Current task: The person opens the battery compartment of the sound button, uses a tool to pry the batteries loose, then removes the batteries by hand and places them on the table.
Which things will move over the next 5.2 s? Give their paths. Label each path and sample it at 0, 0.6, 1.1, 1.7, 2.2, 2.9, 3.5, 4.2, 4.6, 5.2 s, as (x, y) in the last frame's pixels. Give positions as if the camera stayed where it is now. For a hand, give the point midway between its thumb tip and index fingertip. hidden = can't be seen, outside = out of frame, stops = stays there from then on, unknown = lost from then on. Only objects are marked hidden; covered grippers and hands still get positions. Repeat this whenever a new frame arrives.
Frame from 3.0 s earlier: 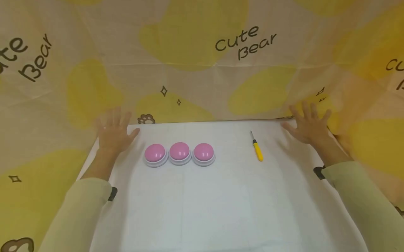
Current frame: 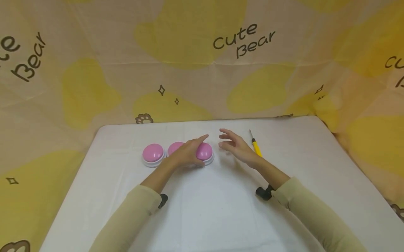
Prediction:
pink and white sound button: (204, 153) (207, 151) (205, 146) (204, 141) (203, 141) (206, 146) (208, 153) (209, 158) stops
left hand: (205, 150) (208, 146) (206, 142) (204, 138) (201, 139) (205, 145) (208, 154) (209, 159) stops
right hand: (217, 137) (217, 133) (218, 131) (215, 134) (212, 137) (210, 146) (210, 149) (208, 153) (208, 155) (207, 157)

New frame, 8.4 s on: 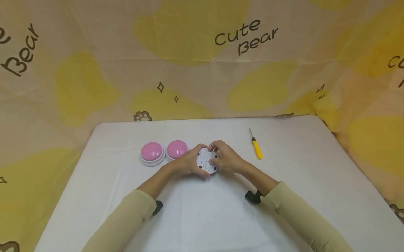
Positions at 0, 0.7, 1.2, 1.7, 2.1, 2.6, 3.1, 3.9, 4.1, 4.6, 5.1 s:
white battery cover: (207, 155) (208, 155) (208, 154) (220, 142) (227, 141) stops
right hand: (207, 156) (208, 157) (211, 152) (223, 140) (230, 138) (230, 140) (228, 138) (237, 131) (243, 133) (249, 139) (249, 143)

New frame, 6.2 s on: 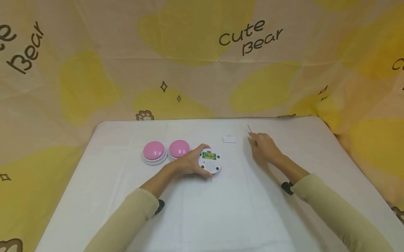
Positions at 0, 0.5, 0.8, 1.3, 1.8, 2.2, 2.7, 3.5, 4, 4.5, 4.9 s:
yellow-handled screwdriver: (256, 139) (250, 136) (245, 138) (242, 139) (238, 148) (237, 150) stops
right hand: (251, 138) (246, 135) (239, 138) (236, 140) (234, 150) (232, 152) (229, 154) stops

